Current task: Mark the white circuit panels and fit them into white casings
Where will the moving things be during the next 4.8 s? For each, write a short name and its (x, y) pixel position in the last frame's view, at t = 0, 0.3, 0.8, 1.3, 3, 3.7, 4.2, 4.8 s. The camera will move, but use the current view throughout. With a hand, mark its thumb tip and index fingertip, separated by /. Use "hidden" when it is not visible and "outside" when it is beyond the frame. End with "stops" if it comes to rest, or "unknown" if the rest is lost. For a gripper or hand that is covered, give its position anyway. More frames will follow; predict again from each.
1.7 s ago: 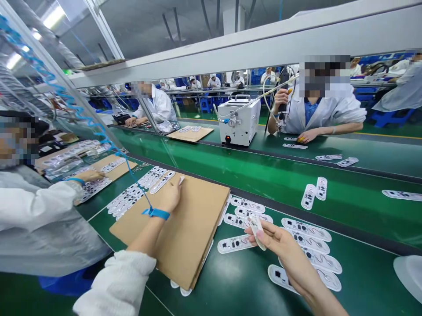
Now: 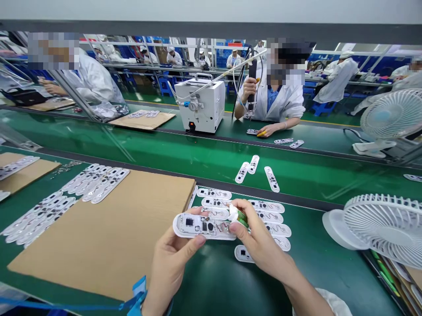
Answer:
white battery test holder: (237, 217) (228, 225) (211, 215) hidden (234, 217) (285, 189) (295, 188) (306, 196)
white oval circuit panel: (204, 226) (201, 229) (206, 226) (213, 228) (116, 183) (117, 186) stops
white oval circuit panel: (242, 172) (242, 172) (242, 172) (242, 172) (242, 172) (200, 143) (217, 148) (225, 167)
white oval circuit panel: (253, 164) (253, 164) (253, 164) (253, 164) (253, 164) (253, 164) (223, 144) (225, 169)
white oval circuit panel: (272, 179) (272, 179) (272, 179) (272, 179) (272, 179) (272, 179) (272, 179) (230, 170)
left hand: (204, 233)/(199, 214) (207, 237)/(202, 216) (209, 231)/(202, 212) (224, 225)/(213, 200) (122, 186)/(128, 180) (190, 157)/(186, 155) (204, 159)/(201, 157) (209, 184)/(205, 181)
right hand: (229, 222)/(224, 208) (221, 235)/(213, 218) (213, 245)/(209, 216) (210, 242)/(198, 252) (232, 207)/(223, 209) (293, 176)/(272, 180) (303, 175)/(282, 178) (315, 185)/(290, 182)

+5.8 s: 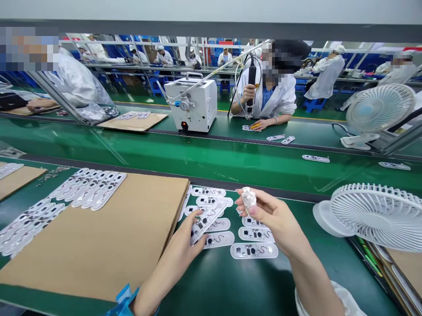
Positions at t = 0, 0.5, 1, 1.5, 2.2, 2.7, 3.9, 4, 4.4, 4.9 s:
white battery test holder: (249, 199) (234, 213) (229, 219) hidden hidden hidden (249, 204) (247, 205) (233, 206) (227, 217)
white oval circuit panel: (208, 220) (199, 223) (201, 234) (210, 216) (207, 225) (200, 234) (115, 192) stops
white oval circuit panel: (214, 239) (214, 239) (214, 239) hidden hidden hidden (211, 242) (212, 244) (202, 229) (197, 230)
left hand: (204, 231)/(202, 211) (202, 227)/(193, 219) (214, 237)/(206, 227) (216, 216)/(196, 183) (210, 220)/(194, 188) (205, 215)/(192, 194) (201, 248)/(200, 235) (202, 253)/(200, 244) (204, 238)/(198, 230) (211, 232)/(201, 223)
right hand: (245, 205)/(237, 192) (228, 221)/(223, 213) (228, 223)/(220, 217) (210, 229)/(206, 237) (206, 237)/(199, 245) (203, 248)/(189, 264) (244, 207)/(237, 203) (243, 207)/(237, 205) (227, 215)/(225, 201) (222, 224)/(216, 214)

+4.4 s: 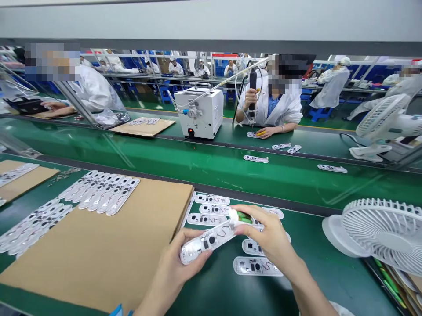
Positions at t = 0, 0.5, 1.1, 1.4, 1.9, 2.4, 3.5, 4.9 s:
white battery test holder: (239, 217) (233, 228) hidden hidden hidden (211, 244) (351, 196) (404, 216)
white oval circuit panel: (208, 241) (207, 242) (216, 233) (214, 237) (210, 241) (163, 218) (131, 198) (131, 198)
pair of white oval circuit panels: hidden hidden (294, 185) (294, 185) (294, 185) (294, 185) (260, 172) outside
left hand: (207, 249)/(202, 240) (216, 243)/(206, 233) (217, 228)/(207, 202) (215, 232)/(205, 202) (215, 226)/(210, 205) (171, 204)/(180, 200) (258, 178)/(252, 173) outside
right hand: (232, 226)/(230, 210) (228, 236)/(222, 225) (210, 245)/(203, 248) (209, 252)/(203, 259) (206, 257)/(200, 264) (211, 234)/(201, 239) (367, 190)/(341, 180) outside/(379, 193)

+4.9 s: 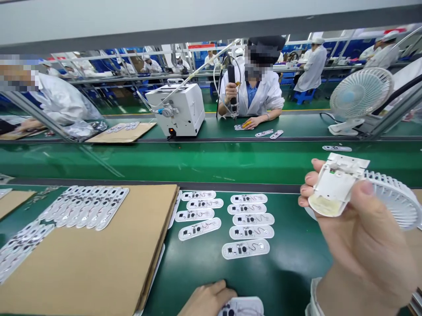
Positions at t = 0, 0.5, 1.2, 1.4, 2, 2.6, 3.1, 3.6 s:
white battery test holder: (336, 184) (292, 189) (209, 217) (205, 224) (205, 222) hidden hidden hidden
white oval circuit panel: (200, 229) (200, 229) (191, 236) (193, 241) (196, 236) (199, 219) (200, 223) (195, 226)
pair of white oval circuit panels: (241, 308) (213, 307) stops
left hand: outside/(243, 299) (208, 252)/(210, 238) (187, 237)/(178, 232) (188, 241)/(177, 234) (193, 237)/(180, 232) (188, 223)/(180, 211) (191, 224)/(177, 197) (188, 224)/(179, 198)
right hand: (354, 176)/(319, 167) (299, 186)/(281, 176) (209, 223)/(201, 215) (205, 230)/(192, 225) (205, 229)/(194, 220) (201, 230)/(191, 217) (184, 237)/(182, 239) (181, 243)/(177, 243)

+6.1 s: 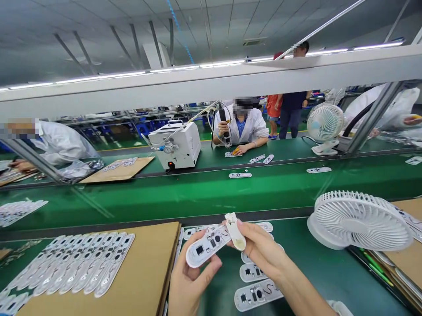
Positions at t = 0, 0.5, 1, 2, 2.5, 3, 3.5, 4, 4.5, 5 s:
white battery test holder: (235, 231) (225, 245) (220, 250) (217, 257) (215, 261) (224, 248) (229, 245) (232, 236) (220, 257) (213, 255)
white oval circuit panel: (208, 246) (194, 260) (201, 256) (179, 285) (150, 260) (128, 255) (125, 263) stops
white oval circuit panel: (212, 245) (212, 245) (212, 245) (212, 245) (212, 245) (212, 245) (212, 245) (205, 268) (177, 288) (183, 276)
left hand: (218, 256)/(203, 235) (210, 264)/(201, 253) (210, 255)/(202, 242) (206, 253)/(202, 235) (163, 253)/(164, 238) (134, 255)/(137, 243) (207, 268)/(207, 244) (206, 277)/(202, 270) (195, 277)/(188, 270) (190, 260)/(184, 247)
right hand: (237, 222)/(223, 225) (218, 257)/(213, 240) (214, 265)/(206, 256) (200, 289)/(194, 296) (211, 249)/(206, 256) (224, 233)/(216, 242) (228, 234)/(222, 237) (231, 230)/(226, 224) (218, 266)/(209, 253) (216, 270)/(203, 249)

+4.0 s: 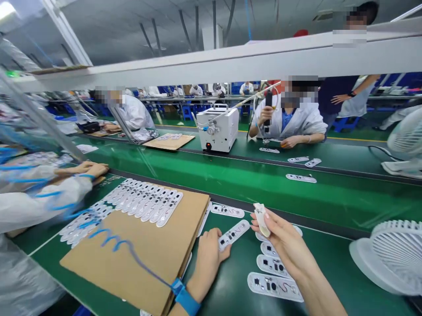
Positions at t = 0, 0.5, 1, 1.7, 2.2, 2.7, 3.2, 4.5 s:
white battery test holder: (262, 219) (250, 231) (242, 228) hidden hidden (237, 266) (254, 230) (250, 226)
white oval circuit panel: (233, 234) (234, 231) (233, 226) (238, 229) (237, 231) (224, 241) (184, 202) (188, 208)
white oval circuit panel: (227, 211) (227, 211) (227, 211) (227, 211) (227, 211) (227, 211) (227, 211) (229, 233)
left hand: (225, 245)/(223, 238) (226, 237)/(220, 229) (225, 222)/(219, 211) (238, 228)/(223, 200) (237, 227)/(223, 200) (223, 220)/(217, 206) (185, 206)/(185, 199) (234, 234)/(231, 228)
right hand: (263, 213)/(257, 208) (245, 238)/(240, 224) (242, 240)/(234, 219) (236, 242)/(228, 245) (235, 243)/(226, 245) (232, 239)/(216, 265) (256, 220)/(245, 237) (249, 232)/(241, 218)

